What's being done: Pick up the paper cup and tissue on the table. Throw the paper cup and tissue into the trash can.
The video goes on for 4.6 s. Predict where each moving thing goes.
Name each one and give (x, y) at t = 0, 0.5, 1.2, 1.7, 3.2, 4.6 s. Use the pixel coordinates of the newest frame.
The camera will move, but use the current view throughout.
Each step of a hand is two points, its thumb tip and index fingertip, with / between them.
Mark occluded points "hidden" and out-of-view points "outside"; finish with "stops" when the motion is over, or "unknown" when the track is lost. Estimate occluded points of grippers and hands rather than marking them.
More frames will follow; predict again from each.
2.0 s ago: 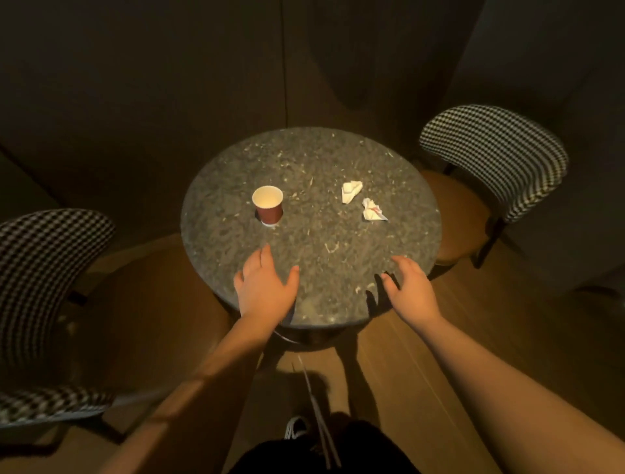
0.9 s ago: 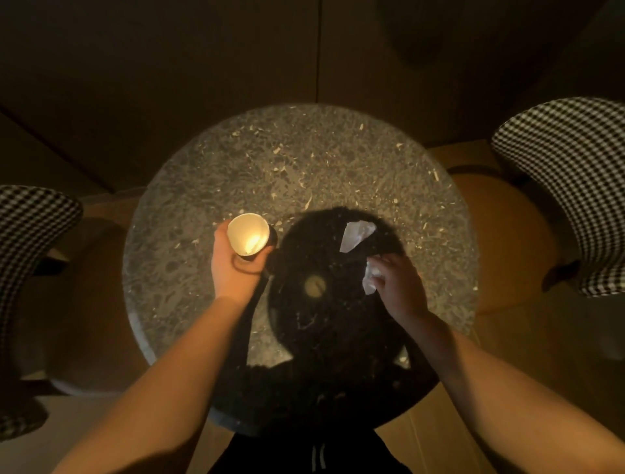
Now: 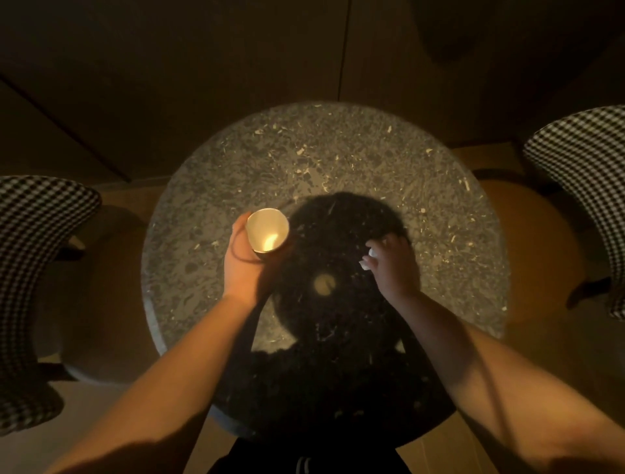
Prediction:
red paper cup: (268, 232) (157, 315) outside outside hidden hidden
crumpled white tissue: (369, 259) (273, 265) outside outside hidden hidden
folded white tissue: (366, 262) (266, 271) outside outside hidden hidden
left hand: (296, 246)/(262, 216) (193, 322)/(121, 308) outside outside unknown
right hand: (366, 256)/(368, 244) (269, 264)/(262, 253) outside outside unknown

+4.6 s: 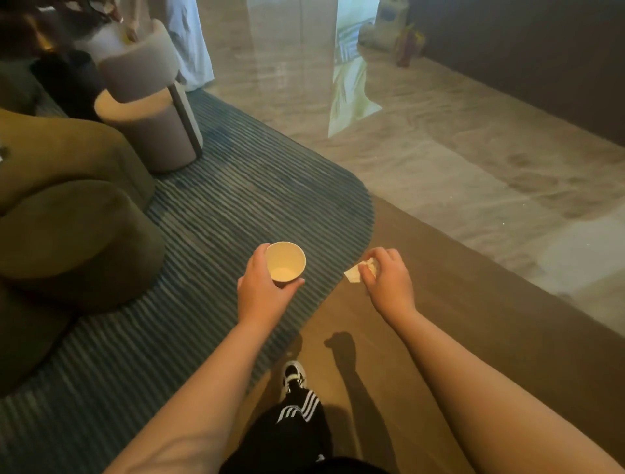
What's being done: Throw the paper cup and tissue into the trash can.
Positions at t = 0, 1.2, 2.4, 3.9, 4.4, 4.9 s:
red paper cup: (284, 263) (316, 62) outside (109, 1) (110, 20) (110, 20)
crumpled white tissue: (366, 269) (360, 68) hidden outside (106, 11) (117, 33)
folded white tissue: (354, 274) (357, 69) hidden outside (107, 12) (118, 33)
left hand: (304, 276)/(268, 243) (328, 63)/(309, 49) outside outside/(104, 0) (108, 10)/(113, 26) (117, 14)/(122, 27)
right hand: (361, 264)/(363, 257) (360, 63)/(361, 62) outside outside (103, 11)/(102, 13) (111, 29)/(109, 35)

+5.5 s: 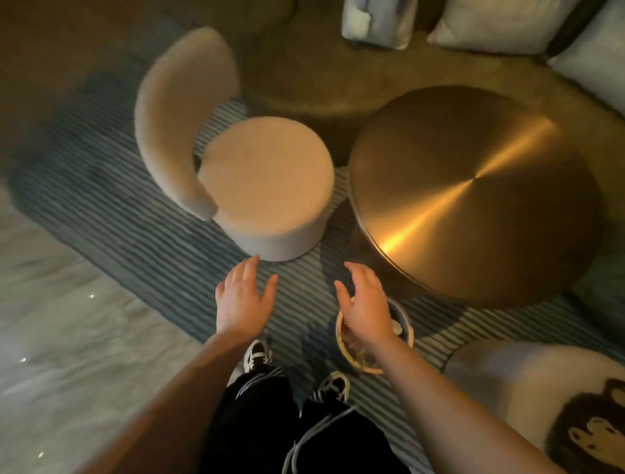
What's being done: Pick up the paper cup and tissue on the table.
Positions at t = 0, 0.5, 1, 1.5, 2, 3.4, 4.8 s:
left hand: (275, 273)/(254, 251) (41, 214)/(20, 207) outside outside outside outside outside
right hand: (337, 281)/(346, 262) (124, 178)/(134, 164) (11, 67)/(28, 61) outside outside outside outside

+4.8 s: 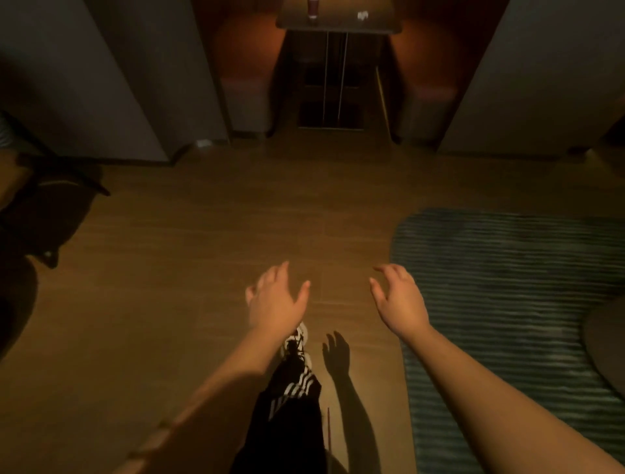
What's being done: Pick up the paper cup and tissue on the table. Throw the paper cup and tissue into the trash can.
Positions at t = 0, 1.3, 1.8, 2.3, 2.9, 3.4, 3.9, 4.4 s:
red paper cup: (312, 9) (312, 9) (312, 9) (315, 8) outside (382, 2) (391, 39) (372, 86)
crumpled white tissue: (362, 15) (362, 15) (362, 15) (361, 15) (365, 15) (395, 17) (375, 48) (326, 87)
left hand: (307, 279)/(286, 257) (327, 10)/(318, 8) outside (322, 4)/outside outside outside (382, 33)/(400, 27) (360, 75)/(383, 75)
right hand: (372, 279)/(375, 268) (359, 18)/(361, 19) (351, 5)/(353, 6) (359, 18)/(364, 10) (366, 12)/(366, 13) (396, 13)/(397, 15) (380, 43)/(380, 49) (331, 85)/(330, 91)

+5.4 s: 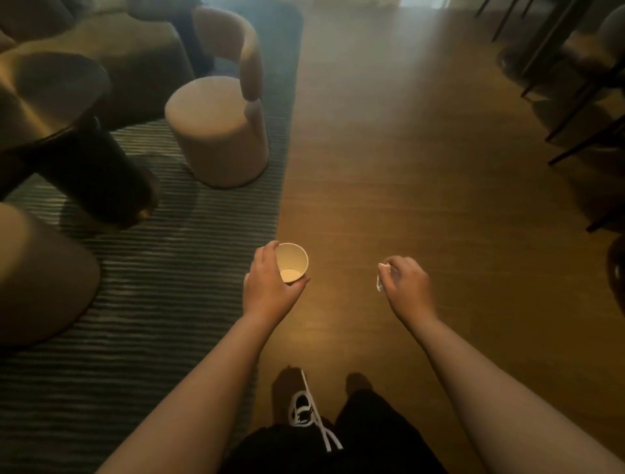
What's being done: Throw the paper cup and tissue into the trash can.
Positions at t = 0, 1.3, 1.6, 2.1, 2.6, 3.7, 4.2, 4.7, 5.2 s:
red paper cup: (290, 263) (339, 44) (344, 5) outside outside outside outside outside outside
crumpled white tissue: (383, 277) (387, 47) outside outside outside outside outside outside outside
left hand: (307, 275)/(275, 240) (347, 52)/(331, 37) (351, 12)/outside outside outside outside outside outside outside
right hand: (383, 265)/(382, 266) (386, 54)/(386, 60) (386, 7)/(386, 14) outside outside outside outside outside outside

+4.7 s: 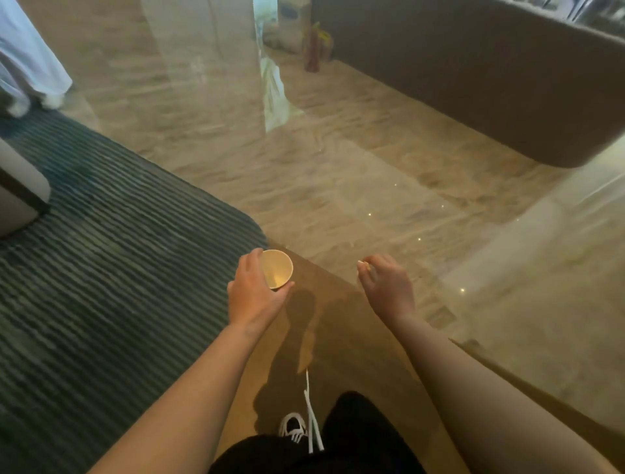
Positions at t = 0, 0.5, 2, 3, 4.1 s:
red paper cup: (275, 269) (277, 139) outside outside outside
crumpled white tissue: (364, 268) (339, 136) outside outside outside
left hand: (293, 280)/(260, 250) (291, 142)/(263, 127) outside outside outside
right hand: (361, 264)/(362, 268) (336, 131)/(337, 136) outside outside outside

